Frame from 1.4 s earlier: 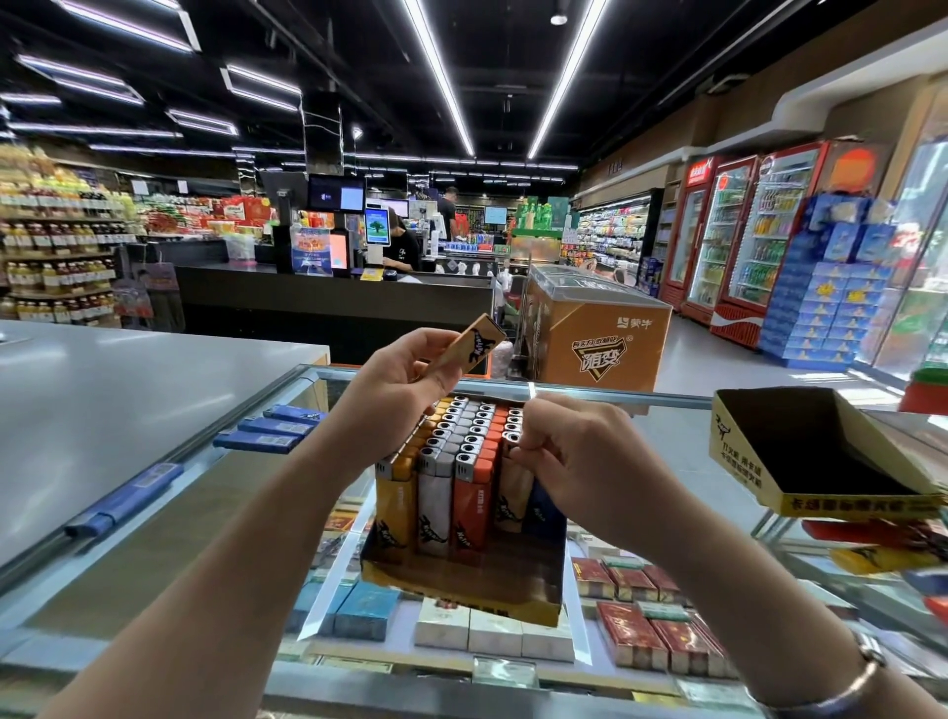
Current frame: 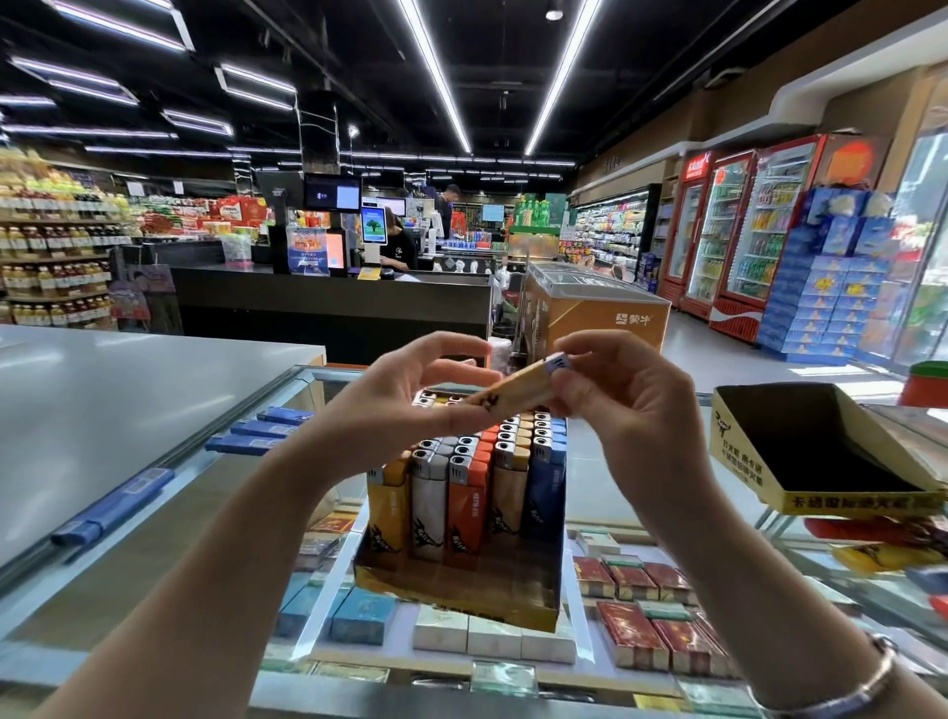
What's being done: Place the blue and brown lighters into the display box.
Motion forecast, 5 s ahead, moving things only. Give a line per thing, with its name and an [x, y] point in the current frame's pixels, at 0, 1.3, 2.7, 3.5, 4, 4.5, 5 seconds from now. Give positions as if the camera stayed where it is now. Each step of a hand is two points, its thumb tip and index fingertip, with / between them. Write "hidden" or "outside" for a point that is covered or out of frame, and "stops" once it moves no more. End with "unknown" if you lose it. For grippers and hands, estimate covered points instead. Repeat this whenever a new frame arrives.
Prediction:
brown lighter: [518, 388] [505, 491] stops
brown lighter: hidden [358, 402] [358, 402] [364, 396] [366, 394] [313, 412] [311, 419]
brown lighter: hidden [346, 412] [346, 412] [385, 411] [356, 403] [306, 424] [299, 433]
left hand: [495, 421]/[494, 352] [470, 494]/[497, 427] [481, 468]/[489, 405] [380, 412]/[379, 385] [362, 412]/[354, 405] [286, 433]/[281, 429] [283, 462]/[288, 436]
right hand: [545, 379]/[551, 352] [500, 470]/[480, 441] [488, 449]/[495, 411] [490, 447]/[491, 411] [494, 449]/[493, 412] [494, 451]/[492, 415] [489, 455]/[493, 418]

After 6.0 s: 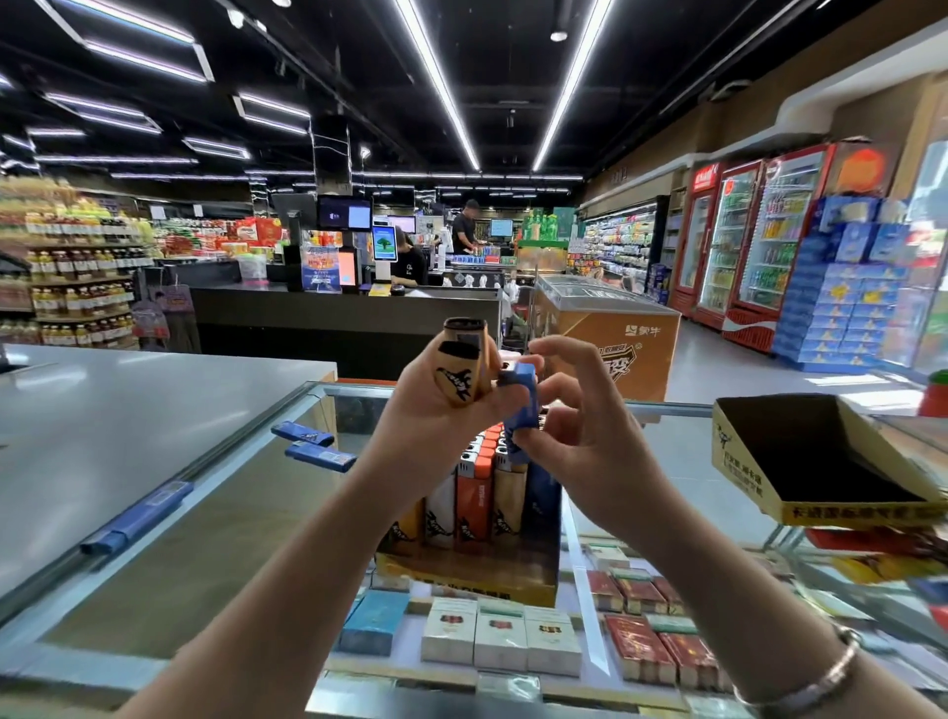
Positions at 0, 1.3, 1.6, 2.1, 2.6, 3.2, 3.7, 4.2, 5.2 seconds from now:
brown lighter: [467, 338] [465, 385] [428, 366] [450, 392] [486, 417] [520, 409] [507, 506] stops
brown lighter: [458, 372] [430, 405] [395, 382] [392, 370] [417, 382] [414, 406] [419, 407] [432, 398] [527, 428]
blue lighter: [520, 408] [541, 494] [541, 493] [539, 509] stops
left hand: [521, 396]/[505, 378] [478, 403]/[491, 376] [466, 382]/[470, 358] [455, 384]/[417, 346] [478, 391]/[449, 369] [417, 347]/[430, 370] [421, 349]/[428, 368] [435, 360]/[430, 363] [484, 502]/[504, 433]
right hand: [512, 435]/[521, 357] [533, 460]/[516, 448] [534, 456]/[530, 452] [522, 429]/[522, 420] [493, 461]/[480, 401] [546, 394]/[538, 379] [482, 479]/[486, 452] [480, 464]/[484, 444] [537, 402]/[531, 365]

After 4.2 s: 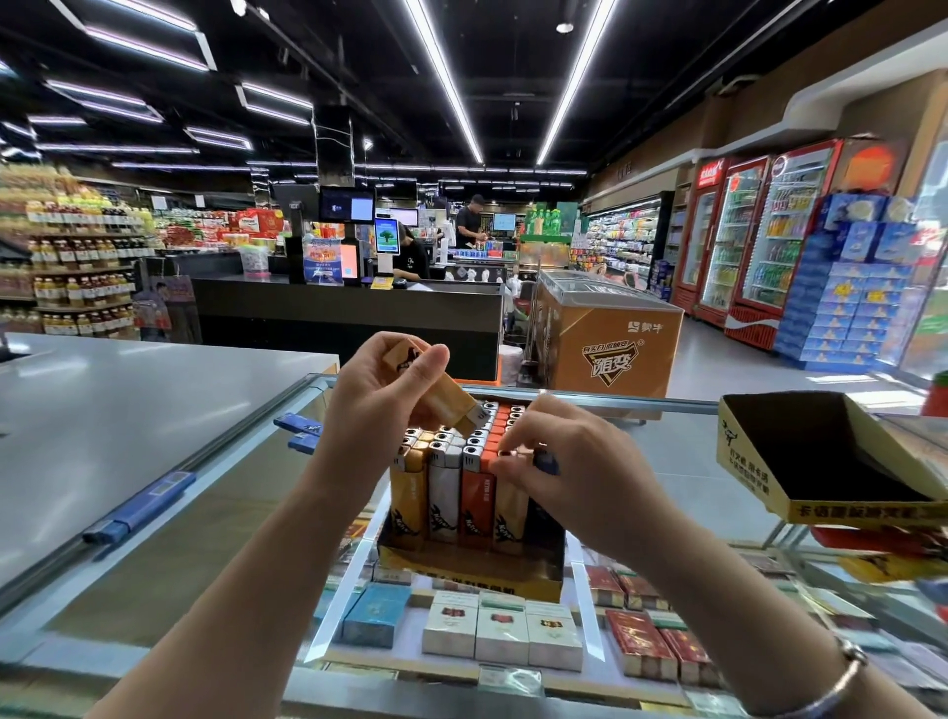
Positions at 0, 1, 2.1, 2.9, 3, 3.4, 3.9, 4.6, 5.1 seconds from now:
brown lighter: [438, 390] [535, 422] [510, 510] stops
blue lighter: [142, 506] [142, 506] [142, 506] [142, 506] [142, 506] [142, 506] [142, 506] [142, 506] [187, 480]
blue lighter: [305, 443] [305, 443] [305, 443] [305, 443] [338, 456] [332, 444] [324, 434] [284, 412] [267, 429]
blue lighter: [299, 424] [299, 424] [299, 424] [299, 424] [299, 424] [287, 424] [273, 423] [261, 412] [312, 392]
left hand: [442, 351]/[436, 355] [489, 496]/[510, 426] [485, 487]/[505, 425] [323, 434]/[351, 403] [311, 454]/[342, 423] [325, 441]/[328, 428] [335, 427]/[330, 425] [310, 410]/[293, 388] [180, 481]/[175, 470]
right hand: [486, 457]/[490, 437] [545, 396]/[541, 358] [496, 492]/[486, 476] [490, 476]/[490, 428] [492, 478]/[491, 429] [490, 479]/[492, 433] [487, 479]/[490, 432] [492, 476]/[494, 432] [496, 475]/[495, 427]

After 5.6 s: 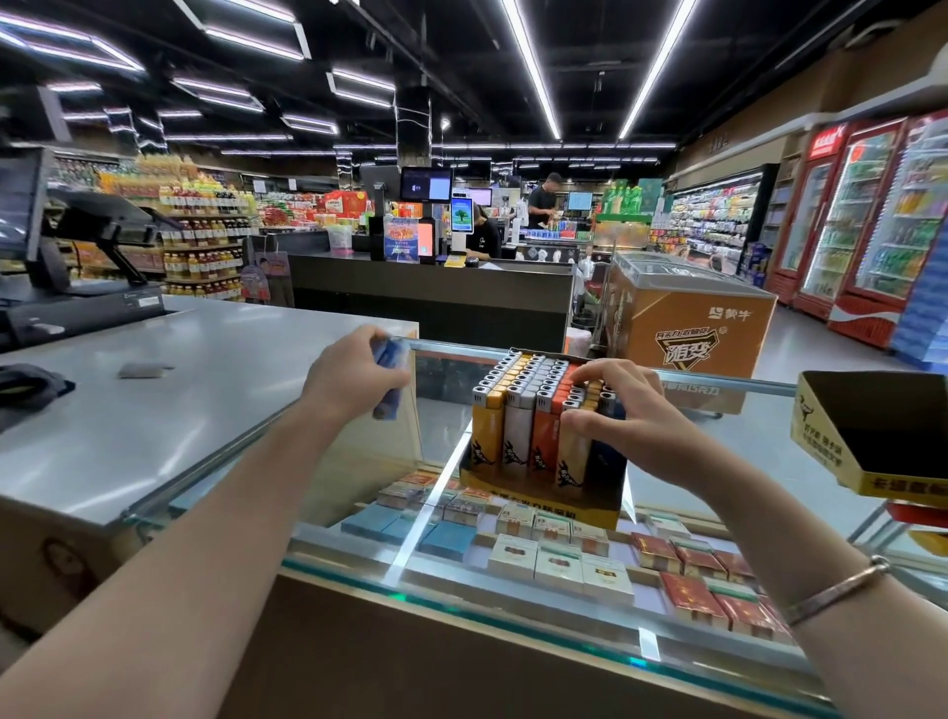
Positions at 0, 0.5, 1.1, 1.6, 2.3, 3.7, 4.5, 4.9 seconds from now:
blue lighter: [391, 388] [576, 319] [626, 310] [644, 346] [610, 439] [609, 443] hidden hidden
blue lighter: [387, 354] [546, 282] [508, 302] [519, 310] [543, 308] [650, 350] [609, 438] [610, 440]
blue lighter: [466, 308] [522, 286] [493, 337] [501, 341] [518, 348] [528, 328] [526, 339] [524, 323]
left hand: [410, 370]/[393, 338] [586, 292]/[545, 283] [497, 262]/[509, 279] [508, 269]/[516, 284] [521, 287]/[522, 293] [533, 304]/[526, 294] [526, 304]/[525, 304] [523, 296]/[515, 298]
right hand: [557, 416]/[562, 382] [581, 370]/[589, 326] [654, 328]/[653, 306] [673, 324]/[680, 312] [603, 411]/[588, 397] [632, 370]/[639, 313] [598, 419]/[591, 407] [594, 419]/[612, 414]

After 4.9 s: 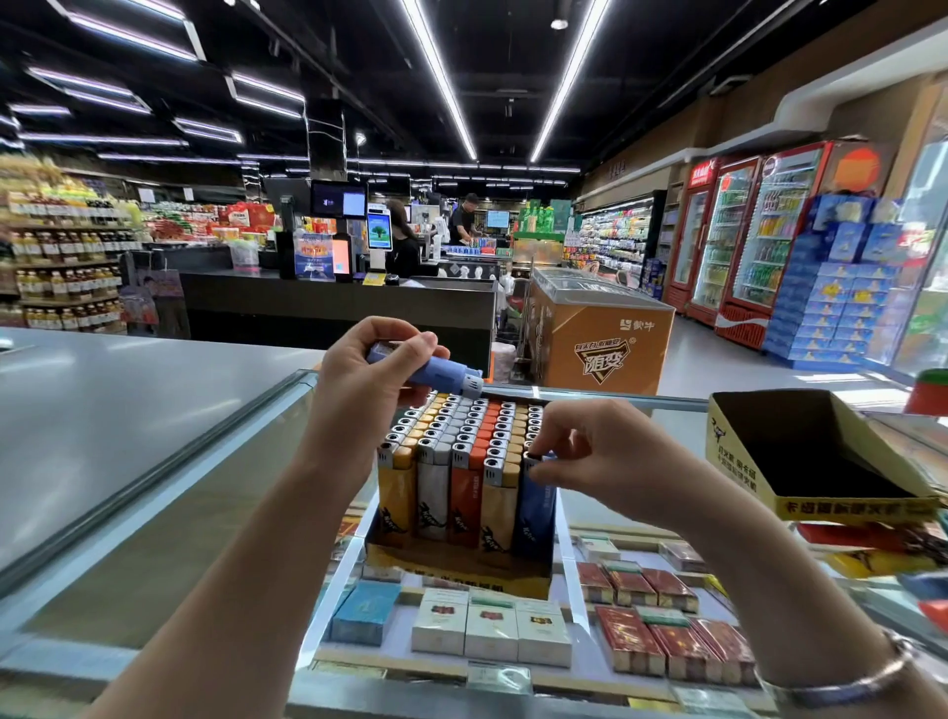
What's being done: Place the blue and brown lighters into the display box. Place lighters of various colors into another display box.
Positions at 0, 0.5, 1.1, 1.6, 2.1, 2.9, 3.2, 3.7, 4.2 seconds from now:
display box filled with lighters: [462, 506] [462, 506] [462, 506] [462, 506] [462, 506] [466, 498] [453, 488] [351, 475] [347, 472]
blue lighter: [431, 371] [483, 396] [563, 416] [534, 504] [534, 512] [407, 484] stops
left hand: [430, 335]/[422, 337] [488, 369]/[468, 376] [493, 478]/[512, 411] [492, 508]/[526, 432] [495, 494]/[518, 429] [450, 419]/[420, 415] [430, 419]/[415, 412] [314, 407]/[295, 395] [266, 393]/[249, 367]
right hand: [518, 472]/[537, 469] [506, 434]/[495, 389] [562, 387]/[564, 361] [514, 478]/[513, 454] [516, 490]/[522, 451] [539, 545]/[521, 452] [513, 523]/[505, 465] [405, 482]/[402, 417] [427, 451]/[437, 401]

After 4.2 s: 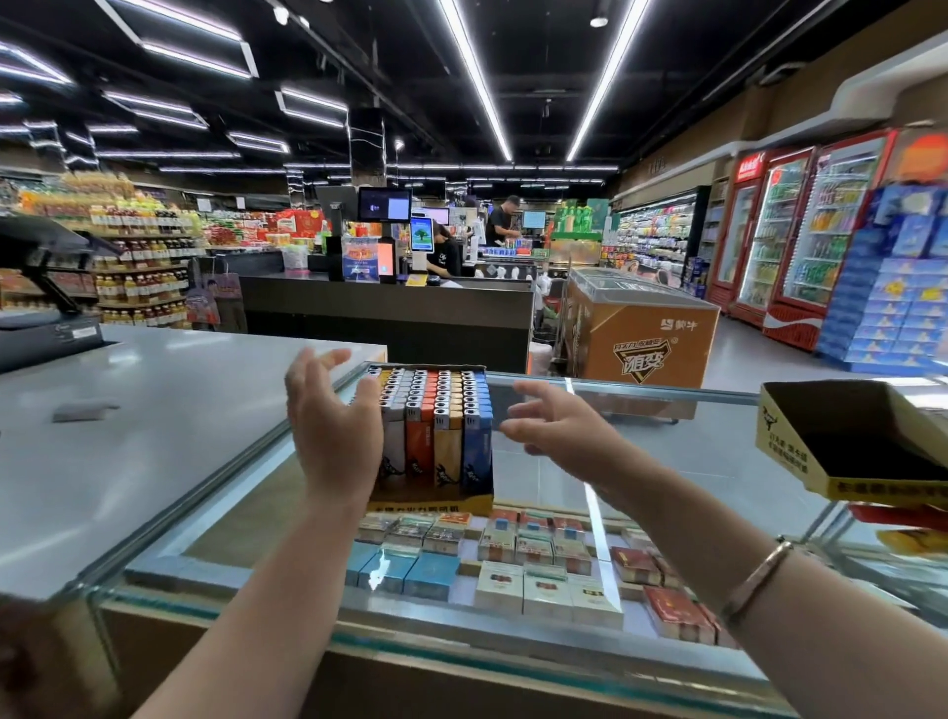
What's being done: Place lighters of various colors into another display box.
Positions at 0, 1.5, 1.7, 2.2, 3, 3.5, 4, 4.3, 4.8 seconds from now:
yellow cardboard display box with black insert: [856, 440] [715, 454] [691, 458] [698, 468] [706, 474] [697, 478] [740, 496] stops
red and yellow lighters: hidden hidden hidden hidden [885, 509] [848, 459] [782, 396] [787, 394] [762, 413]
translucent blue lighter: hidden hidden hidden hidden hidden hidden [747, 402] [742, 406] [708, 389]
left hand: [365, 374]/[351, 352] [656, 462]/[659, 434] [628, 465]/[618, 426] [640, 460]/[624, 414] [634, 457]/[646, 444] [624, 460]/[615, 410] [745, 464]/[758, 397] [747, 453]/[763, 405] [700, 371]/[707, 361]
right hand: [501, 427]/[505, 385] [772, 455]/[776, 401] [734, 439]/[732, 418] [822, 443]/[793, 421] [933, 546]/[860, 505] [874, 485]/[851, 454] [742, 358]/[747, 354] [759, 345]/[757, 359] [734, 367]/[728, 385]

